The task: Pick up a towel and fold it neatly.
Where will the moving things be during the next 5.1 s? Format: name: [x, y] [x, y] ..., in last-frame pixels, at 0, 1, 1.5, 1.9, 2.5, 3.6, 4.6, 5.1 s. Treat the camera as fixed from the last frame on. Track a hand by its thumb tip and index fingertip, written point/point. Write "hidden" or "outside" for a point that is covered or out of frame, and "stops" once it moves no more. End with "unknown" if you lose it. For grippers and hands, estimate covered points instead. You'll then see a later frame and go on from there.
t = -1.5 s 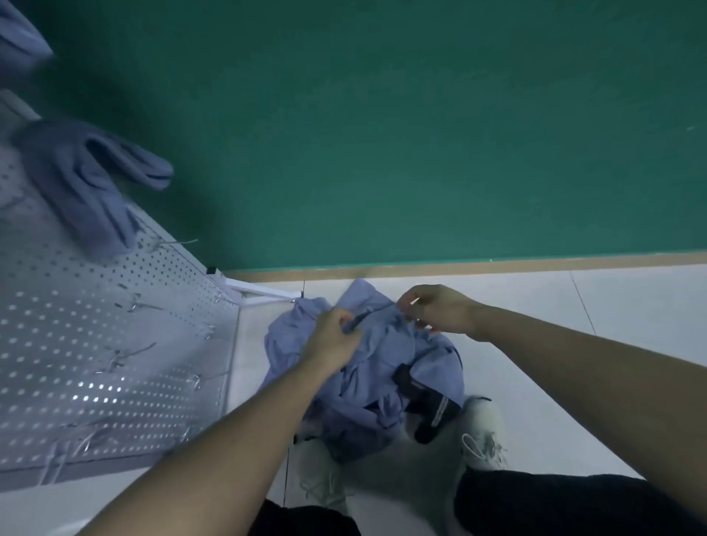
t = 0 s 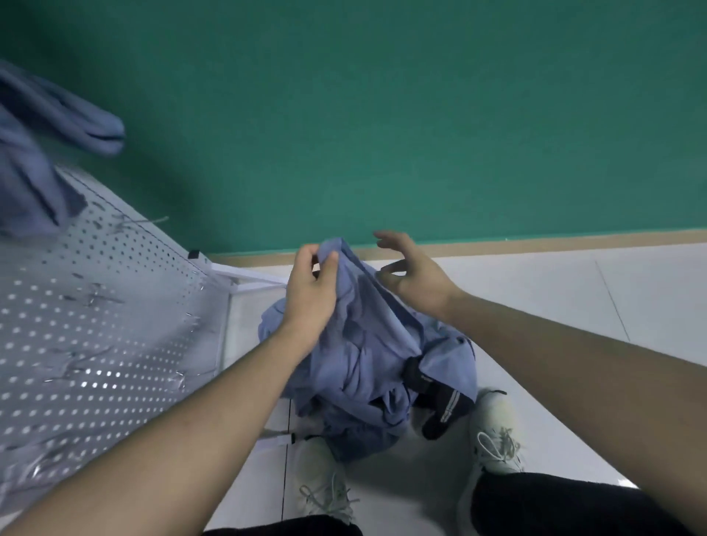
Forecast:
blue towel: [356, 309] [376, 325] [327, 315] [322, 329] [324, 324] [339, 345] [336, 358] [332, 355]
left hand: [330, 251]/[332, 256] [336, 317]/[339, 317] [242, 292]/[241, 277] [234, 310]/[230, 332] [227, 301]/[225, 293] [289, 254]/[286, 242] [291, 259]/[275, 247] [270, 252]/[236, 234]
right hand: [379, 275]/[375, 236] [406, 190]/[403, 190] [415, 217]/[391, 226] [357, 225]/[367, 241] [393, 214]/[388, 226] [324, 236]/[328, 238] [301, 258]/[296, 260] [313, 282]/[282, 263]

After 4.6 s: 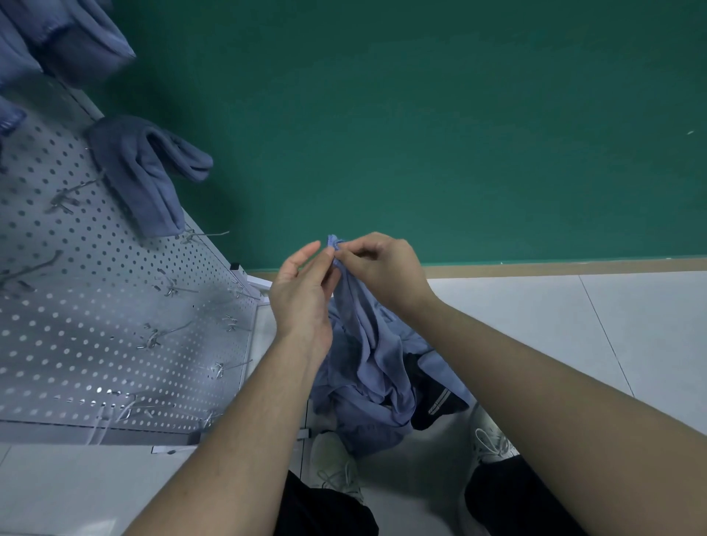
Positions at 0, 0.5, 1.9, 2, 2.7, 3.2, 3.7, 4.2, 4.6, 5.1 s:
blue towel: [362, 326] [359, 325] [353, 308] [349, 304] [398, 248] [475, 312] [544, 399] [424, 413] [566, 403] outside
left hand: [334, 254]/[322, 245] [319, 249]/[296, 236] [300, 251]/[313, 242] [290, 249]/[310, 239] outside unknown
right hand: [340, 254]/[336, 255] [348, 271]/[325, 258] [386, 266]/[387, 261] [394, 255]/[393, 249] outside unknown

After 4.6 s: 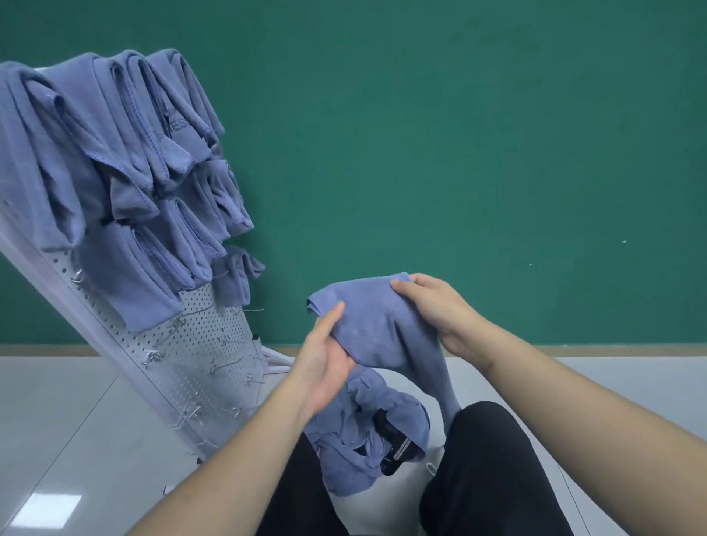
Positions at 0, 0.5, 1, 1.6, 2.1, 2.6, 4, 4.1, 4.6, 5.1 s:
blue towel: [381, 326] [384, 360] [367, 361] [403, 362] [377, 374] [384, 378] [385, 351] [389, 345] [382, 375] [377, 369]
left hand: [348, 305]/[363, 303] [361, 308]/[368, 303] [332, 297]/[342, 297] [369, 326]/[375, 322] [343, 318]/[348, 322] [357, 329]/[351, 313] [355, 294]/[352, 304] [349, 284]/[349, 298] [348, 284]/[345, 295] [359, 305]/[355, 299]
right hand: [390, 281]/[391, 292] [396, 277]/[388, 285] [393, 310]/[404, 318] [414, 286]/[413, 292] [408, 307]/[415, 297] [409, 302]/[395, 299] [424, 280]/[422, 302] [429, 274]/[433, 298] [414, 274]/[420, 307] [425, 277]/[397, 296]

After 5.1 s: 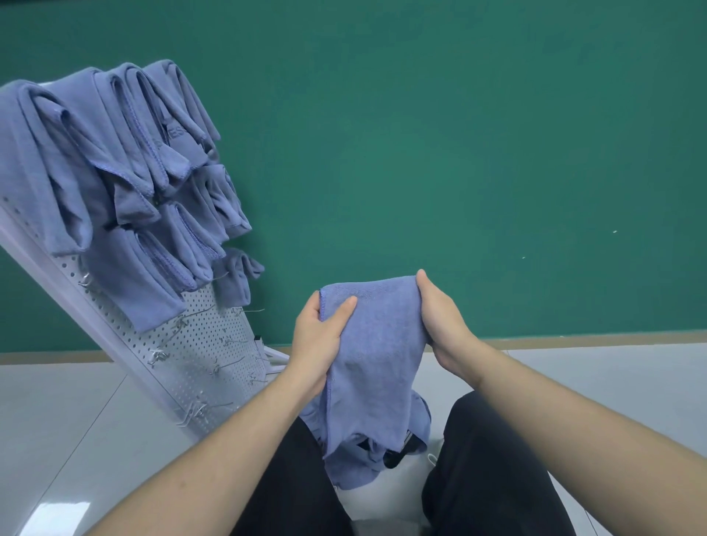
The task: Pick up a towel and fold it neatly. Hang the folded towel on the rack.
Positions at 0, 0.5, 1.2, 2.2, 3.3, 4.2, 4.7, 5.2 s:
blue towel: [372, 359] [377, 356] [373, 344] [355, 352] [302, 306] [240, 278] [233, 286] [226, 291]
left hand: [354, 298]/[350, 293] [359, 310]/[340, 324] [360, 298]/[363, 300] [304, 285]/[311, 287] [273, 302]/[277, 304] [208, 271]/[207, 273] unknown
right hand: [416, 270]/[391, 289] [379, 303]/[402, 307] [367, 292]/[377, 303] [339, 324]/[349, 327] [281, 297]/[284, 288] [217, 255]/[217, 259] [219, 267]/[219, 266] [220, 299]/[225, 283]

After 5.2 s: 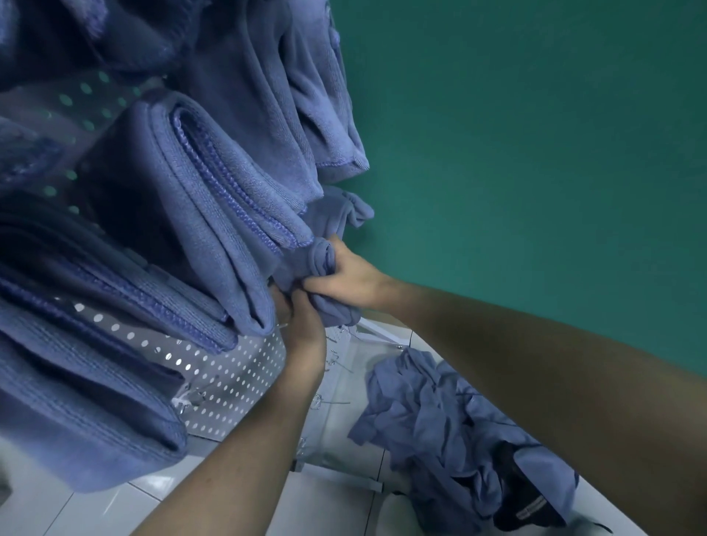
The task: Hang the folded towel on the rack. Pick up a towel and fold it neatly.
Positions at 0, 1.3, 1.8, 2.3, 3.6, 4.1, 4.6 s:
blue towel: hidden hidden hidden [446, 423] [488, 431] [477, 440] [488, 422]
left hand: [290, 280]/[282, 270] [463, 392]/[461, 396] [439, 409]/[426, 397] [438, 401]/[432, 409] [484, 382]/[480, 379] [462, 376]/[455, 374] [411, 380]/[404, 396]
right hand: [302, 288]/[312, 254] [525, 393]/[518, 383] [492, 408]/[484, 402] [475, 408]/[469, 406] [508, 379]/[515, 388] [480, 387]/[468, 381] [557, 340]/[539, 350]

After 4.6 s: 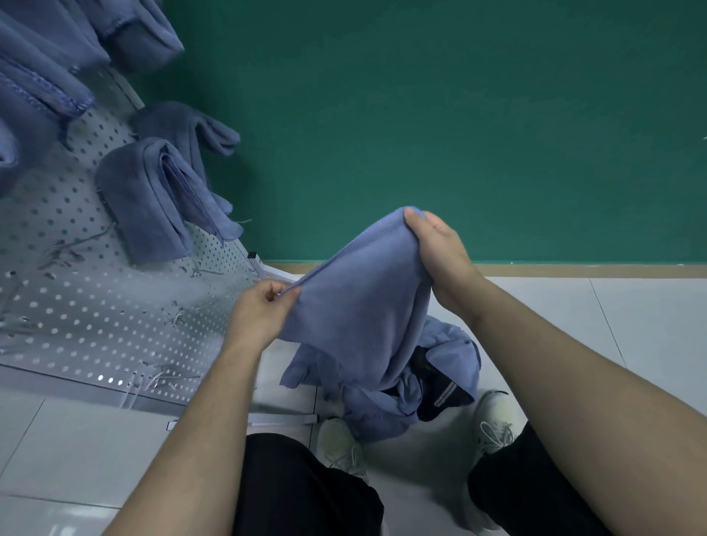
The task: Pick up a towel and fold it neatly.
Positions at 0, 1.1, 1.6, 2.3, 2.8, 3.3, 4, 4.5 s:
blue towel: [365, 301] [364, 312] [366, 326] [360, 331] [349, 305] [307, 240] hidden hidden
left hand: [296, 285]/[289, 300] [333, 260]/[327, 248] [344, 257]/[339, 253] [329, 254]/[328, 249] [308, 227]/[313, 229] [230, 61]/[231, 57] unknown
right hand: [406, 208]/[395, 223] [373, 244]/[380, 245] [348, 252]/[354, 253] [347, 266]/[327, 252] [351, 259]/[347, 228] [390, 169]/[433, 180] unknown

